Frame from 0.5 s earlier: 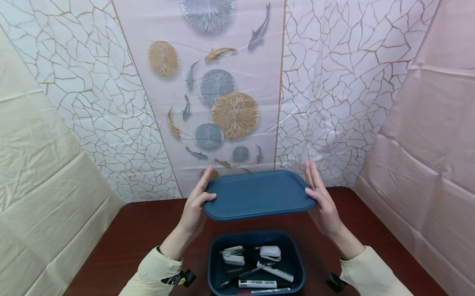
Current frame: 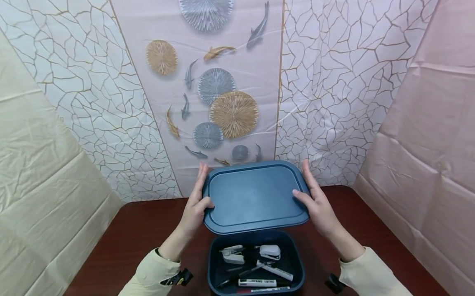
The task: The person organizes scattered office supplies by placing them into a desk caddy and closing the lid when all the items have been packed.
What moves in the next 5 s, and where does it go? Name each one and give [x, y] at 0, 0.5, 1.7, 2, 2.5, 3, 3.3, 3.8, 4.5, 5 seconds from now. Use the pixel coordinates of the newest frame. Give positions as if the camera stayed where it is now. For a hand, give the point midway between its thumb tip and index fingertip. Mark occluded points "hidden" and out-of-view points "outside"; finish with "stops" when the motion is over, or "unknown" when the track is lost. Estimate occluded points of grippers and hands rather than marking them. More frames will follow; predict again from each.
blue plastic lid: [256, 197] [256, 204] [255, 250] [253, 256] [254, 257] [254, 259] [253, 260] [253, 261] [253, 260] [247, 245]
left hand: [215, 182] [221, 183] [229, 229] [228, 234] [230, 241] stops
right hand: [302, 174] [295, 183] [288, 217] [282, 227] [282, 229] [281, 230] [281, 232] [279, 233] [282, 235] [276, 222]

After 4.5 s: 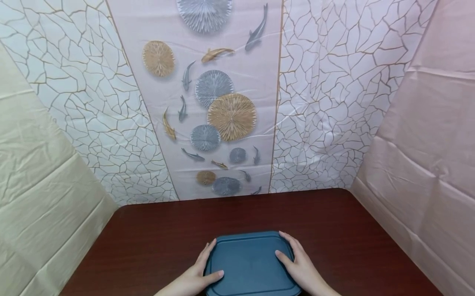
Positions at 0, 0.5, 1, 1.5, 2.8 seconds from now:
blue plastic lid: [251, 265] [245, 249] [241, 235] stops
dark blue plastic caddy box: hidden [245, 265] [242, 250] stops
left hand: [224, 249] [220, 233] [217, 220] [227, 214] unknown
right hand: [280, 239] [274, 225] [268, 213] [258, 210] unknown

